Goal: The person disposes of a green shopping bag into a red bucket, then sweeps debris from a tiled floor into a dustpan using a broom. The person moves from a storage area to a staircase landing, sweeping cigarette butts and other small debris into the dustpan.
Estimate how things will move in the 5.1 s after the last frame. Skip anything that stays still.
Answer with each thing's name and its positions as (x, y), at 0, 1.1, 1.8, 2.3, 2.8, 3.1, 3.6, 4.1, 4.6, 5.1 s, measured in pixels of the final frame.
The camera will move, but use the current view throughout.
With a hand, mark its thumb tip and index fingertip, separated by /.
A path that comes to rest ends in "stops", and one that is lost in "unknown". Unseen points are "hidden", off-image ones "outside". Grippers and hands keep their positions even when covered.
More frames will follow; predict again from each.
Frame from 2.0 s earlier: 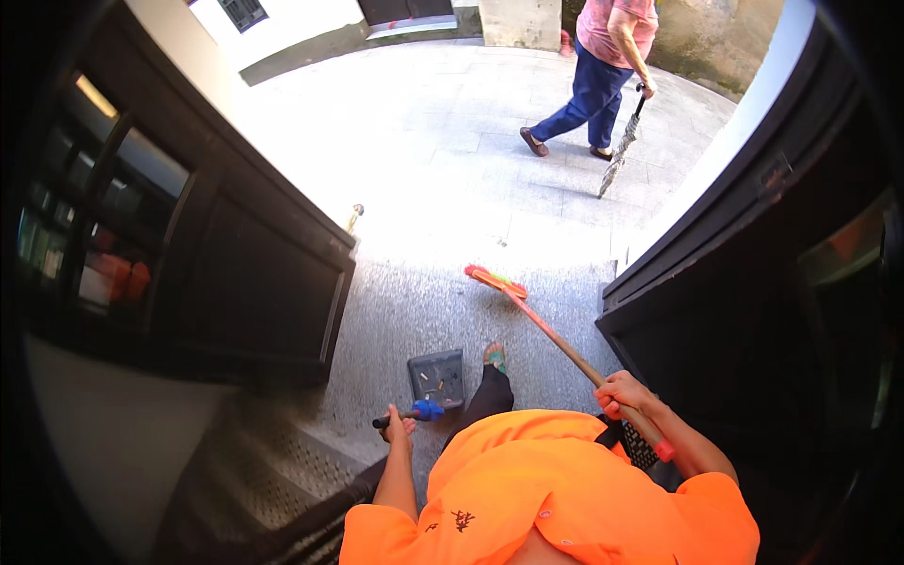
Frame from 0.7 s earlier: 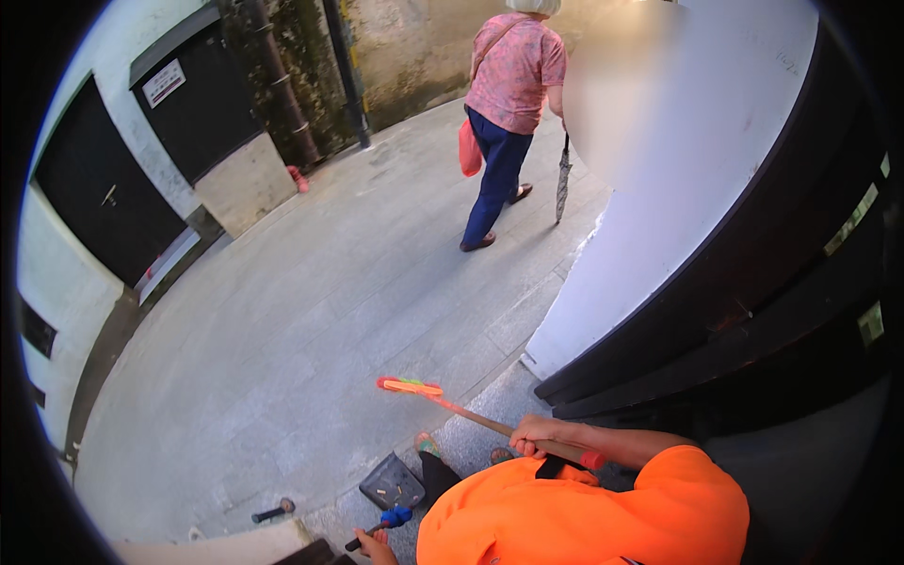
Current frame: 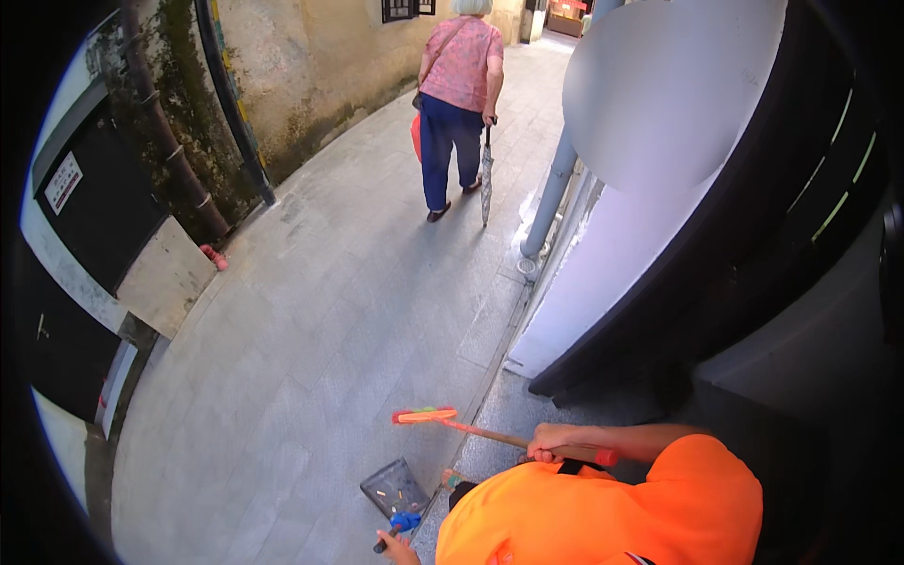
orange broom with long wooden handle: (487, 434) (621, 431) (699, 508) (724, 525) (710, 523) (708, 511) (745, 500) (745, 483) (731, 491) (732, 471)
black long-handled dustpan with blue cloth: (397, 500) (475, 483) (572, 478) (702, 462) (757, 444) (765, 431) (775, 436) (768, 435) (750, 438) (752, 426)
left hand: (379, 530)/(382, 531) (401, 511)/(403, 518) (539, 471)/(530, 479) (694, 441)/(685, 443) (759, 417)/(753, 416) (768, 410)/(763, 410) (784, 418)/(780, 416) (780, 417)/(778, 415) (784, 411)/(779, 410) (782, 426)/(777, 424)
right hand: (528, 455)/(538, 456) (639, 455)/(648, 458) (687, 551)/(691, 556) (704, 552)/(701, 557) (683, 553)/(682, 555) (693, 521)/(692, 523) (733, 500)/(730, 502) (739, 482)/(735, 484) (720, 497)/(718, 499) (724, 480)/(721, 484)

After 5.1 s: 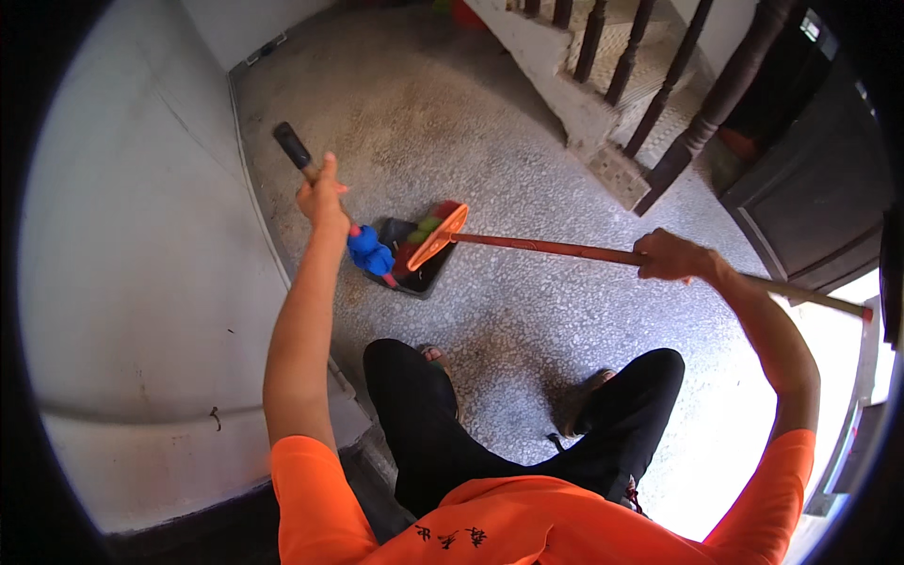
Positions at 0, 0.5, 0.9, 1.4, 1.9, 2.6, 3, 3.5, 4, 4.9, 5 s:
orange broom with long wooden handle: (565, 249) (624, 229) (621, 287) (639, 228) (662, 332) (736, 329) (689, 331) (633, 269) (529, 263) (511, 297) (515, 323)
black long-handled dustpan with blue cloth: (391, 263) (480, 258) (486, 261) (515, 261) (529, 282) (594, 301) (558, 296) (483, 278) (429, 290) (345, 320) (344, 321)
left hand: (328, 156)/(328, 178) (463, 153)/(459, 185) (447, 149)/(441, 176) (473, 130)/(453, 161) (494, 160)/(482, 188) (590, 199)/(575, 228) (530, 176)/(520, 207) (427, 172)/(425, 195) (351, 199)/(359, 221) (263, 244)/(271, 257) (265, 244)/(273, 257)
right hand: (643, 273)/(645, 268) (659, 256)/(658, 255) (667, 329)/(665, 330) (660, 282)/(663, 285) (718, 392)/(709, 378) (756, 377)/(750, 370) (737, 400)/(734, 384) (672, 326)/(670, 314) (618, 340)/(608, 320) (693, 337)/(692, 333) (702, 385)/(705, 381)

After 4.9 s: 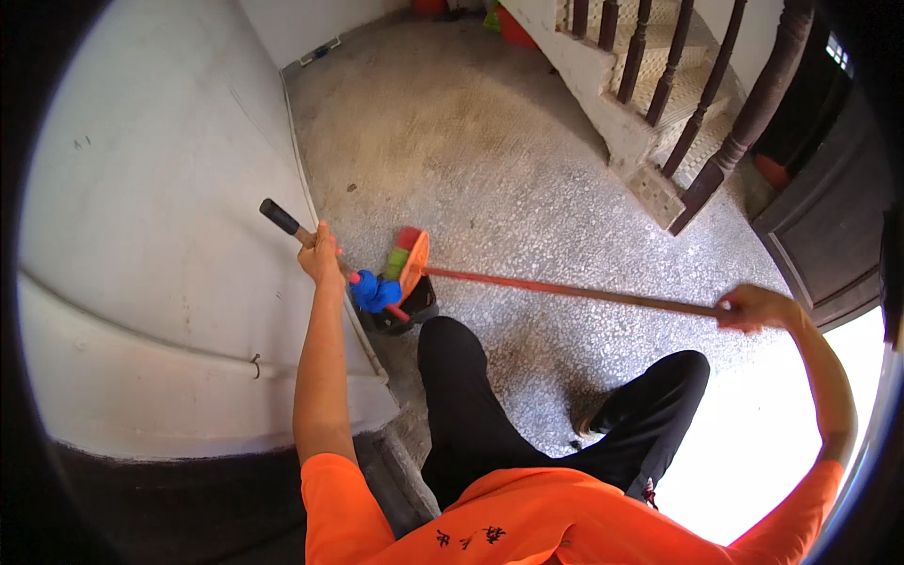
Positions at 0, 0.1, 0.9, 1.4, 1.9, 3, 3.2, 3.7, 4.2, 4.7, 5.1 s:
orange broom with long wooden handle: (551, 288) (552, 314) (495, 238) (561, 304) (757, 299) (763, 260) (751, 266) (761, 313) (794, 309) (795, 325) (780, 287)
black long-handled dustpan with blue cloth: (391, 301) (390, 302) (396, 280) (422, 286) (527, 277) (537, 286) (540, 284) (539, 286) (572, 295) (603, 309) (613, 297)
left hand: (322, 221)/(327, 234) (323, 221)/(329, 235) (335, 214)/(341, 235) (346, 205)/(348, 228) (483, 181)/(475, 200) (521, 197)/(513, 218) (522, 195)/(515, 217) (522, 195)/(514, 218) (562, 203)/(547, 224) (587, 226)/(567, 242) (615, 208)/(600, 225)
right hand: (716, 332)/(716, 329) (724, 380)/(727, 378) (553, 348)/(555, 351) (637, 441)/(633, 421) unknown

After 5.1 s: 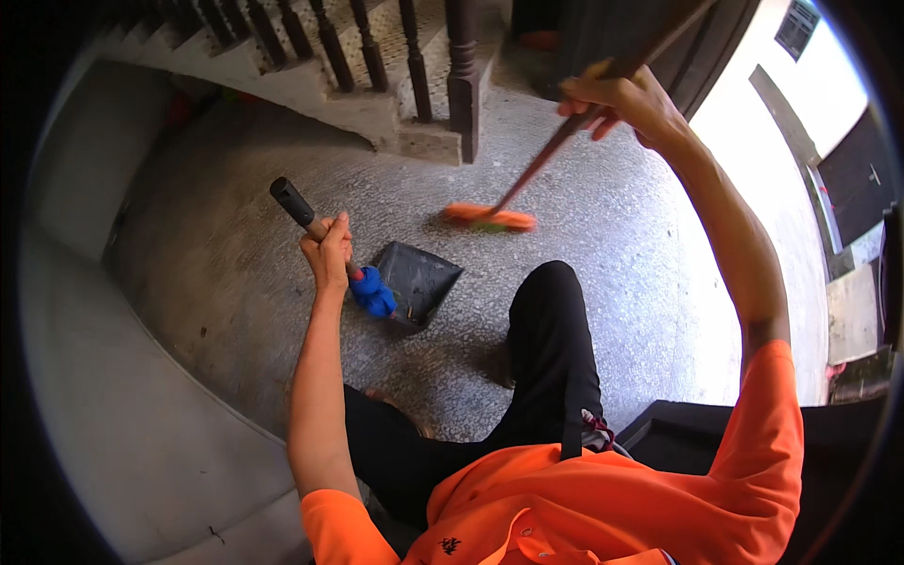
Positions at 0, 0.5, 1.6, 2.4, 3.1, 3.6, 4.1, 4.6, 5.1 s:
orange broom with long wooden handle: (548, 150) (612, 141) (619, 167) (410, 167) (426, 165) (491, 222) (491, 154) (438, 252) (441, 298)
black long-handled dustpan with blue cloth: (400, 287) (416, 284) (405, 288) (391, 296) (374, 283) (374, 290) (361, 318) (346, 337) (344, 338)
left hand: (341, 213)/(340, 238) (325, 224)/(321, 248) (341, 219)/(336, 243) (337, 217)/(337, 239) (332, 211)/(334, 236) (329, 212)/(334, 231) (295, 242)/(298, 263) (296, 253)/(299, 273) (291, 264)/(296, 282)
right hand: (568, 84)/(574, 105) (703, 63)/(697, 78) (592, 97)/(615, 115) (415, 81)/(421, 86) (458, 170)/(452, 166) (558, 185)/(556, 185) (515, 121)/(518, 129) (494, 190)/(497, 207) (504, 245)/(493, 259)

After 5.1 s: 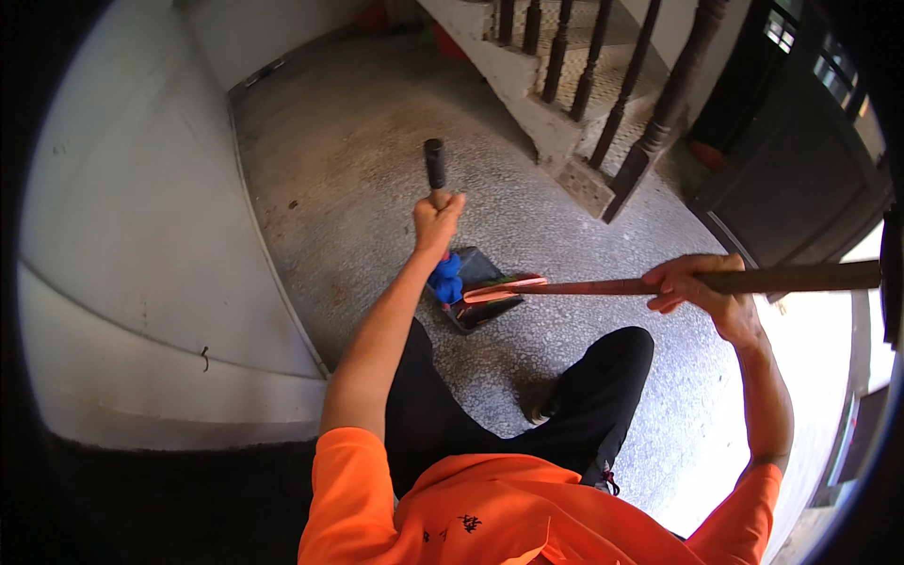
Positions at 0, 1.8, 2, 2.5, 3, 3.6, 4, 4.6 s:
orange broom with long wooden handle: (614, 287) (656, 246) (650, 258) (660, 308) (647, 330) (602, 342) (618, 345) (622, 237)
black long-handled dustpan with blue cloth: (460, 282) (491, 296) (494, 297) (497, 297) (499, 295) (489, 296) (485, 296) (466, 248)
left hand: (461, 197)/(454, 213) (477, 214)/(469, 231) (482, 224)/(474, 243) (481, 225)/(469, 245) (474, 225)/(464, 244) (480, 227)/(470, 242) (486, 221)/(477, 238) (439, 163)/(435, 176)
right hand: (679, 274)/(663, 280) (684, 255)/(675, 251) (669, 268)/(665, 268) (701, 314)/(692, 307) (655, 340)/(665, 288) (608, 355)/(611, 336) (640, 367)/(641, 344) (664, 256)/(652, 245)

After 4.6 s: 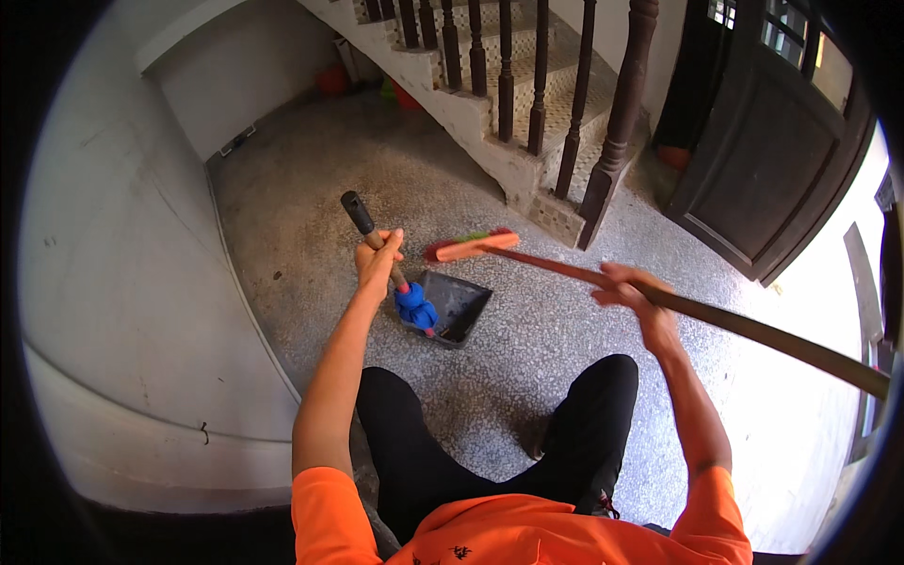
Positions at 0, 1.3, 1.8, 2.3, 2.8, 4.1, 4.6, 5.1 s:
orange broom with long wooden handle: (579, 274) (514, 253) (463, 264) (504, 236) (502, 219) (581, 218) (578, 228) (587, 223)
black long-handled dustpan with blue cloth: (435, 307) (390, 311) (366, 314) (386, 310) (452, 303) (482, 319) (482, 326) (483, 319)
left hand: (397, 229)/(396, 242) (346, 230)/(344, 236) (304, 228)/(298, 233) (340, 209)/(335, 216) (436, 200)/(430, 215) (467, 215)/(463, 232) stops
right hand: (625, 285)/(612, 275) (542, 264)/(536, 260) (480, 270)/(478, 267) (582, 187)/(573, 187) (497, 219)/(499, 215) (586, 196)/(590, 205) (627, 152)/(624, 162) (595, 208)/(594, 209)

